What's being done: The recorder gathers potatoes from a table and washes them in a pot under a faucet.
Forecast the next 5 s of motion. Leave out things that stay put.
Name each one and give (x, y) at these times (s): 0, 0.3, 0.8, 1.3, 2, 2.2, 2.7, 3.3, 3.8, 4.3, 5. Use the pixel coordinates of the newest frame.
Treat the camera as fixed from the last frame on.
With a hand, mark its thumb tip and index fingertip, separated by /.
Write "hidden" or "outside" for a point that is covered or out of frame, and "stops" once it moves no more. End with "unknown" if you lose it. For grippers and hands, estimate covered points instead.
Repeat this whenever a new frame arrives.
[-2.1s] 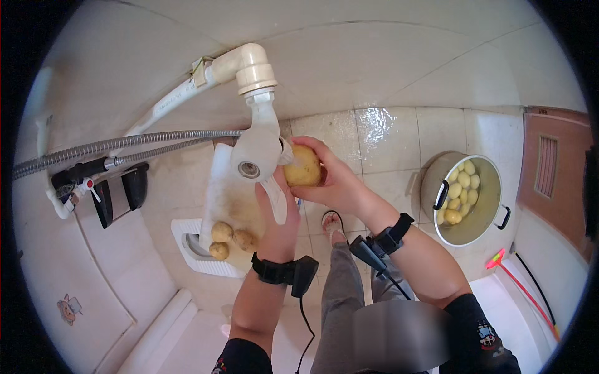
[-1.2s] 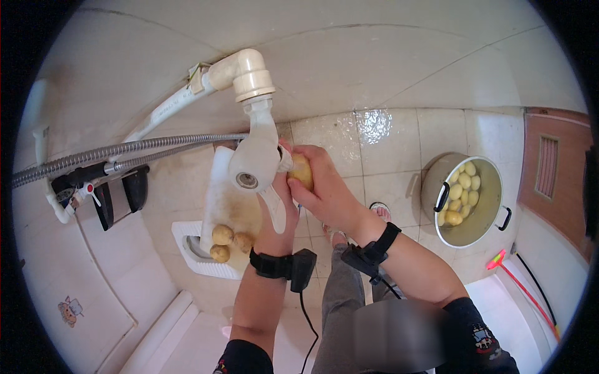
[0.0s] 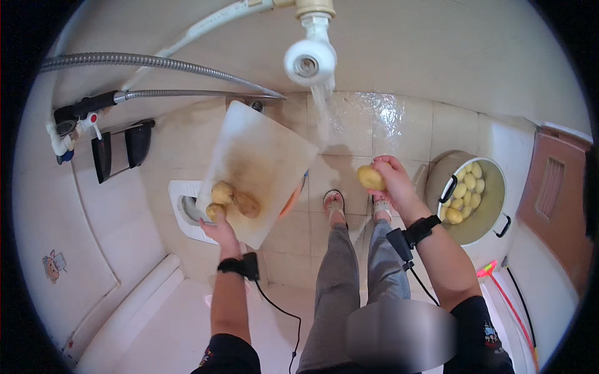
yellow potato: (371, 178) (431, 190) (461, 199) hidden hidden hidden hidden hidden hidden hidden hidden
yellow-brown potato: (223, 193) (225, 187) (269, 153) (345, 112) (347, 115) (337, 108) (348, 109) (351, 108) (335, 115) (334, 114) (337, 122)
left hand: (219, 209)/(202, 215) (238, 190)/(212, 184) (277, 158)/(262, 143) (330, 100)/(325, 93) (339, 114)/(335, 99) (327, 109)/(327, 92) (320, 96)/(331, 108) (326, 90)/(334, 93) (322, 118)/(316, 103) (312, 110)/(314, 103) (324, 113)/(328, 106)
right hand: (376, 162)/(374, 163) (442, 180)/(440, 179) (471, 199)/(471, 195) (344, 100)/(338, 99) (351, 93)/(343, 119) (338, 91)/(327, 123) (340, 109)/(348, 104) (344, 97)/(343, 100) (346, 94)/(333, 125) (334, 113)/(335, 104) (347, 108)/(338, 105)

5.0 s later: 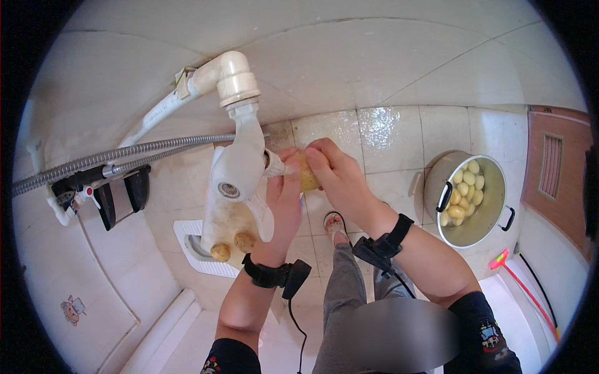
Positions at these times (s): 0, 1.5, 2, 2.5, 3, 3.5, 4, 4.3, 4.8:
yellow-brown potato: (305, 172) (294, 179) (307, 225) (363, 226) (453, 216) hidden hidden hidden hidden
oblong brown potato: (245, 241) (245, 241) (245, 241) (245, 241) (253, 229) (301, 174) (314, 163) (308, 170) (318, 168)
left hand: (293, 163)/(298, 153) (272, 163)/(285, 160) (286, 213)/(296, 213) (260, 233)/(247, 232) (256, 220)/(246, 224) (302, 160)/(282, 155) (296, 149)/(307, 156) (293, 165)/(293, 157) (297, 157)/(303, 150)
right hand: (314, 154)/(307, 150) (310, 176)/(304, 163) (346, 208)/(350, 203) (361, 233)/(365, 217) (468, 212)/(468, 212) (318, 154)/(310, 170) (307, 159)/(319, 146) (314, 144)/(315, 154) (320, 147)/(319, 158)

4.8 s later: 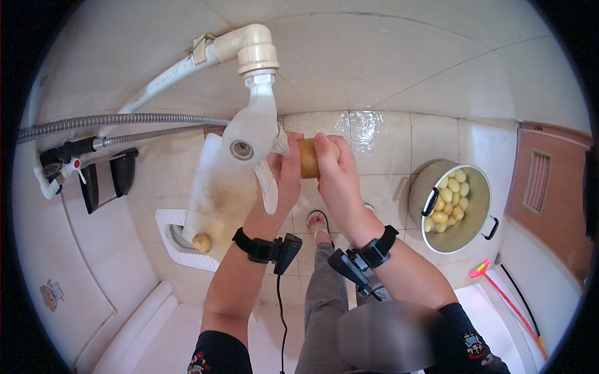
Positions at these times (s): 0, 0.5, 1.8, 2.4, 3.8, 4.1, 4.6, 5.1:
oblong brown potato: (314, 157) (312, 151) (296, 158) (295, 167) (296, 160) (298, 157) (295, 165) (349, 203)
left hand: (293, 145)/(299, 140) (300, 155)/(297, 133) (271, 135)/(286, 149) (290, 147)/(292, 153) (311, 154)/(301, 133) (272, 131)/(286, 137) (279, 153)/(293, 156) (240, 223)/(216, 221)
right hand: (317, 137)/(314, 149) (333, 128)/(321, 158) (317, 137)/(309, 140) (293, 140)/(295, 139) (313, 129)/(304, 145) (289, 164)/(310, 137) (303, 143)/(313, 139) (347, 204)/(360, 193)

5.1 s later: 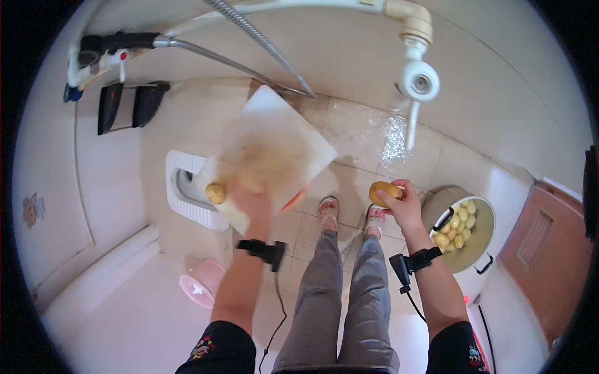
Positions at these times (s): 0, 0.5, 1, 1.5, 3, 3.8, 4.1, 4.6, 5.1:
oblong brown potato: (385, 194) (453, 237) hidden hidden hidden hidden hidden hidden hidden
small yellow potato: (216, 193) (210, 189) (376, 133) (399, 121) (392, 127) (402, 118) (403, 116) (393, 130) (399, 116)
left hand: (267, 182)/(243, 172) (223, 185)/(208, 183) (378, 148)/(354, 112) (366, 110)/(373, 101) (383, 126)/(387, 105) (378, 110)/(369, 85) (361, 101)/(367, 92) (379, 131)/(376, 107) (360, 100)/(372, 101)
right hand: (382, 194)/(394, 188) (455, 236)/(460, 238) (388, 121)/(369, 125) (384, 113)/(389, 107) (383, 111)/(362, 118) (385, 103)/(360, 118) (385, 122)/(389, 99) (384, 113)/(356, 113) (382, 127)/(388, 107)

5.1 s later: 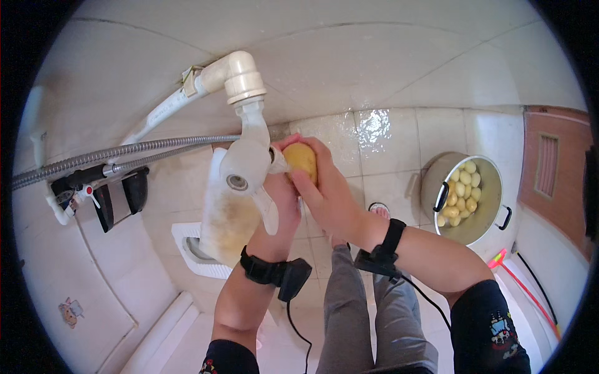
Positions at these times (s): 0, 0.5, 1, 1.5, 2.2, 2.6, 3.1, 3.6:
small yellow potato: (299, 164) (298, 183) (297, 173) (292, 179) (292, 167) (349, 184) (469, 231) hidden
white faucet lever: (268, 210) (268, 210) (268, 210) (268, 210) (268, 210) (268, 210) (231, 174) (228, 178)
left hand: (277, 148)/(295, 137) (310, 183)/(314, 166) (264, 159)/(274, 148) (275, 163)/(281, 149) (265, 165)/(277, 150) (249, 179)/(237, 158) (235, 173)/(216, 132) (238, 181)/(217, 120)
right hand: (295, 175)/(303, 144) (310, 142)/(290, 173) (291, 162)/(295, 152) (299, 153)/(283, 152) (292, 137)/(279, 143) (341, 200)/(343, 170) (461, 229)/(472, 227) (459, 240)/(459, 236)

